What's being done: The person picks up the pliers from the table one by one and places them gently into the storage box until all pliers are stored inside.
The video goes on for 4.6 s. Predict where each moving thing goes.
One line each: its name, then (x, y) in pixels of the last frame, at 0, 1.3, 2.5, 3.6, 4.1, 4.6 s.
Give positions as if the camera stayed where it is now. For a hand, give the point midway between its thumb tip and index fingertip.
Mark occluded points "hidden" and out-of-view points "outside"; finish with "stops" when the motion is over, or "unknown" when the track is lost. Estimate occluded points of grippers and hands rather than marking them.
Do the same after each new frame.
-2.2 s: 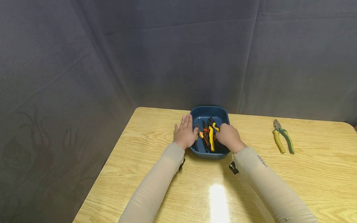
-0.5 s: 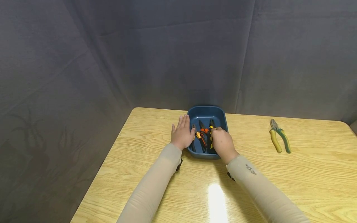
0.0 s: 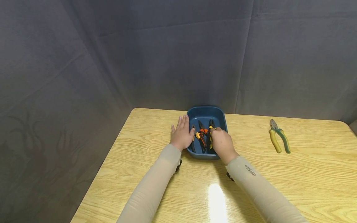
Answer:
right hand: (212, 133) (209, 132) (214, 126) (227, 124) (233, 123) (241, 123)

